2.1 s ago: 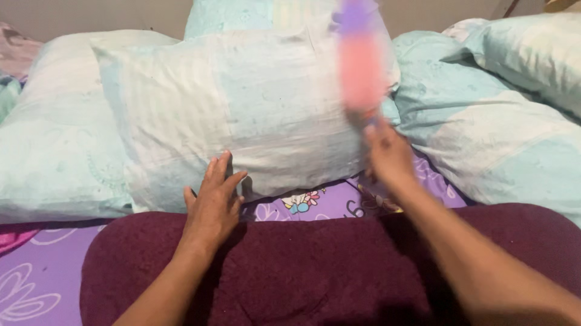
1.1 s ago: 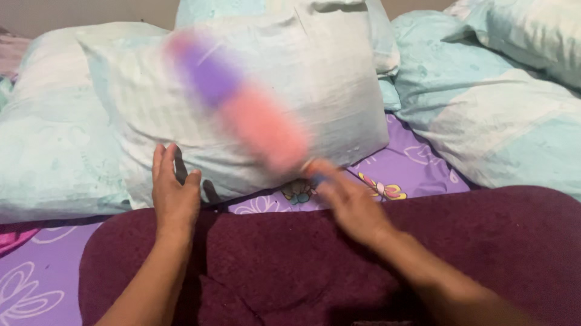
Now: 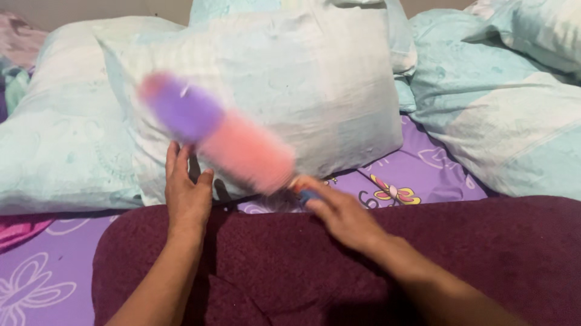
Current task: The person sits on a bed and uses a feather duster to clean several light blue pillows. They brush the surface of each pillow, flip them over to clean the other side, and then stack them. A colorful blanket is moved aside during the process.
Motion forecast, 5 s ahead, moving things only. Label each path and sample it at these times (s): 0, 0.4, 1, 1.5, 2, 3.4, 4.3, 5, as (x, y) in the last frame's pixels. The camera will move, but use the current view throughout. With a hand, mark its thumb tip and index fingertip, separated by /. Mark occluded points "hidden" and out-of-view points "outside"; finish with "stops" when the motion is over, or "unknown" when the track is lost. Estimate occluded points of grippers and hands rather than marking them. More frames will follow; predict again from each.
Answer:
pink and purple feather duster: (245, 152) (286, 139) (289, 130) (346, 88) (432, 33) (384, 93) (289, 141) (298, 132)
pale blue and white pillow: (259, 98) (259, 98) (259, 98) (274, 102) (259, 109) (237, 170) (256, 174) (256, 174)
left hand: (208, 173)/(190, 146) (206, 173)/(189, 146) (206, 162)/(192, 141) (242, 96)/(236, 84) (252, 199)/(265, 193) (290, 229)/(296, 231) (206, 140)/(197, 114) (210, 137)/(202, 112)
right hand: (310, 202)/(304, 177) (324, 206)/(320, 181) (326, 194)/(325, 168) (343, 165)/(349, 151) (401, 68)/(413, 71) (395, 152)/(396, 140) (335, 198)/(324, 184) (360, 193)/(349, 178)

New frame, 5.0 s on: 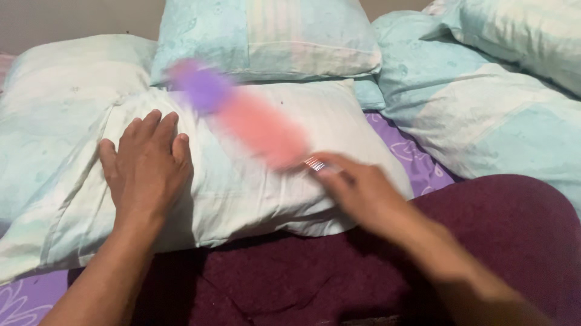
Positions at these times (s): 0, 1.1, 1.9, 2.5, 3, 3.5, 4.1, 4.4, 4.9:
pink and purple feather duster: (261, 129) (261, 133) (268, 293) (286, 267) stops
pale blue and white pillow: (222, 172) (222, 172) (222, 172) (224, 152) (225, 67) (98, 72) (73, 79) (44, 83) (63, 122)
left hand: (179, 141)/(169, 118) (182, 130)/(176, 110) (194, 97)/(191, 71) (244, 173)/(252, 150) (115, 14)/outside (71, 62)/(1, 1) (12, 115)/(11, 133) outside/(7, 118) (112, 188)/(92, 184)
right hand: (326, 180)/(318, 168) (325, 180)/(312, 166) (353, 269)/(327, 260) (311, 194)/(311, 188) (311, 115)/(313, 126) (176, 113)/(178, 92) (162, 129)/(178, 114) (134, 122)/(153, 112) (90, 138)/(139, 104)

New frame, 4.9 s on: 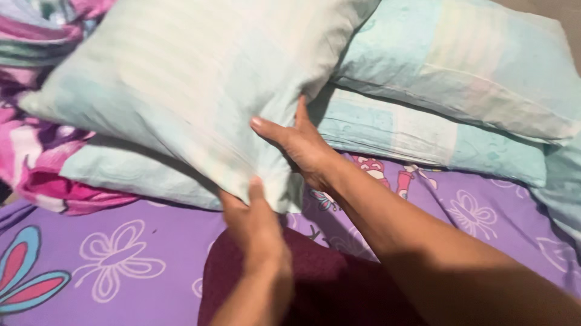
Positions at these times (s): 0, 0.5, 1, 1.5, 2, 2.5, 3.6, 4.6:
pink and purple feather duster: outside outside outside outside outside outside outside (541, 108)
pale blue and white pillow: (204, 81) (189, 76) (214, 84) stops
light blue patchwork pillow: (454, 68) (454, 68) (454, 68) (454, 68) (410, 60) (417, 80) (421, 122) (403, 126)
left hand: (252, 175)/(232, 162) (271, 138)/(258, 148) (347, 180)/(336, 181) (365, 68)/(350, 78) (359, 39)/(356, 62) (380, 70)/(349, 86) (379, 177)/(374, 175) (381, 126)/(355, 137)
right hand: (253, 120)/(293, 92) (280, 109)/(299, 67) (419, 139)/(421, 134) (498, 92)/(482, 101) (486, 69)/(466, 84) (460, 125)/(452, 130) outside (508, 129)/(508, 137)

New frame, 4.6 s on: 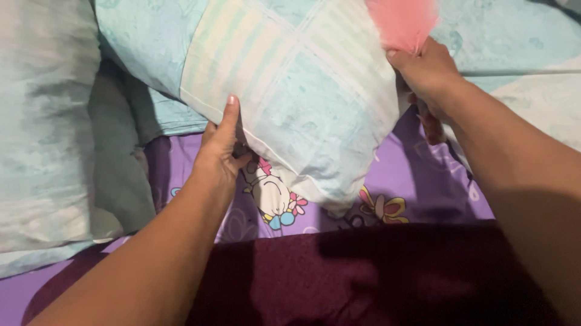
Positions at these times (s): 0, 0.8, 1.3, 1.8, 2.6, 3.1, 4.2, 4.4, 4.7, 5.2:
pink and purple feather duster: (404, 25) (403, 125) (321, 58) (351, 3) (330, 61) (372, 30) outside outside (76, 47) (315, 85)
pale blue and white pillow: (44, 118) (44, 118) (44, 118) outside hidden hidden hidden hidden hidden hidden
light blue patchwork pillow: (268, 86) (233, 126) (232, 134) (232, 134) (232, 134) (232, 134) (244, 131) (200, 164) (178, 167) (169, 188)
left hand: (239, 94)/(231, 110) (168, 117)/(142, 99) (167, 156)/(128, 131) outside (197, 188)/(174, 160) (209, 194)/(184, 159) (165, 141)/(176, 133) (172, 137)/(243, 125) (153, 204)/(197, 193) (116, 105)/(40, 41)
right hand: (394, 57)/(400, 65) (387, 204)/(382, 230) (330, 158)/(334, 106) (355, 131)/(366, 75) (342, 157)/(337, 118) (368, 151)/(375, 108) (353, 130)/(395, 123) unknown

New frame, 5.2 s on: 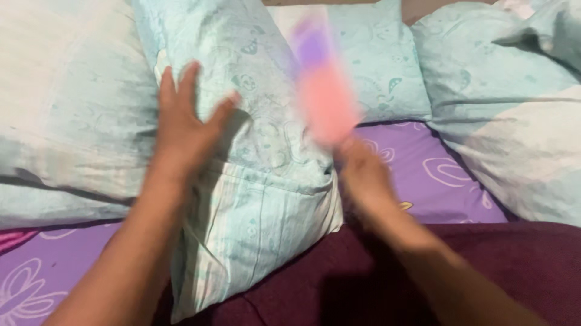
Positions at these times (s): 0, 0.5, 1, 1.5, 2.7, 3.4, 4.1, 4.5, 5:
pink and purple feather duster: (327, 104) (347, 147) (344, 151) (300, 122) (327, 117) (344, 137) (354, 131) (244, 145) (320, 126)
light blue patchwork pillow: (250, 149) (247, 141) (245, 145) (247, 151) (241, 150) (246, 146) (247, 146) (236, 148) (236, 146)
left hand: (228, 93)/(184, 57) (230, 111)/(194, 72) (228, 113)/(193, 76) (232, 118)/(201, 83) (222, 123)/(192, 88) (225, 123)/(193, 88) (224, 122)/(193, 86) (214, 125)/(189, 89) (193, 113)/(151, 99)
right hand: (337, 134)/(335, 139) (361, 184)/(363, 180) (360, 183)/(362, 174) (327, 175)/(327, 156) (341, 142)/(340, 138) (360, 175)/(363, 162) (357, 180)/(357, 173) (307, 205)/(300, 181) (351, 192)/(349, 172)

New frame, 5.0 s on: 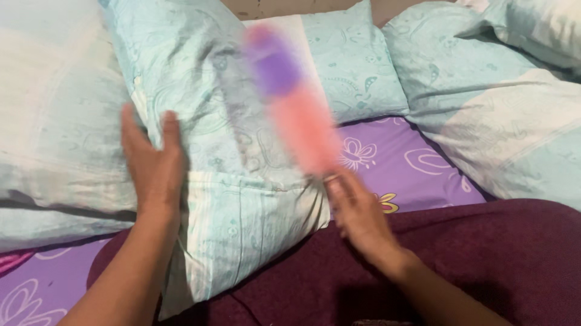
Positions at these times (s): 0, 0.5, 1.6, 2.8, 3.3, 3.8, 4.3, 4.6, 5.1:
pink and purple feather duster: (302, 127) (376, 153) (336, 157) stops
light blue patchwork pillow: (222, 149) (286, 135) (326, 125) (288, 159) (319, 134) (443, 83) (393, 87) (384, 87) (384, 87)
flat light blue pillow with white band: (336, 65) (336, 65) (336, 65) (336, 65) (336, 65) (336, 65) (336, 65) (336, 65) (239, 78)
left hand: (178, 119)/(137, 108) (287, 69)/(263, 65) (250, 148)/(275, 155) (221, 144)/(188, 147) (202, 122)/(207, 128) (363, 48)/(354, 31) (298, 121)/(290, 109) (172, 155)/(146, 158) (187, 141)/(175, 151)
right hand: (334, 187)/(332, 169) (393, 113)/(404, 97) (373, 86)/(369, 98) (346, 153)/(332, 159) (411, 102)/(409, 90) (530, 39)/(531, 37) (424, 68)/(432, 60) (304, 114)/(299, 107) (279, 126)/(289, 126)

